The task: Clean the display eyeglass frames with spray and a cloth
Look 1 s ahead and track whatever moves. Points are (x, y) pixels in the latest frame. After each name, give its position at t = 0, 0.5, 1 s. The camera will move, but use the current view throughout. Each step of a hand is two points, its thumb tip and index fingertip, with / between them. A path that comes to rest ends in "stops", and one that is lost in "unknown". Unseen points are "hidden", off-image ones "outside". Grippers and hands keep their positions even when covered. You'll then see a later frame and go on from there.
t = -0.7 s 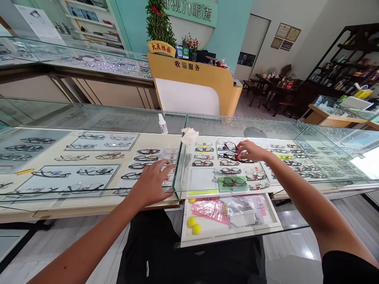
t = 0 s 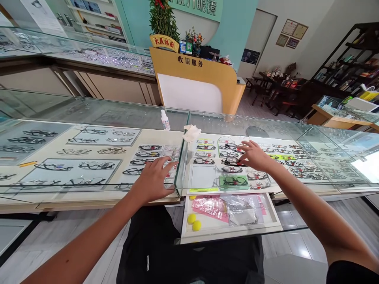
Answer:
thin dark-framed eyeglasses: (232, 159) (235, 148) (231, 144)
right hand: (240, 162)/(240, 163) (242, 151)/(242, 149) (238, 144)/(237, 143)

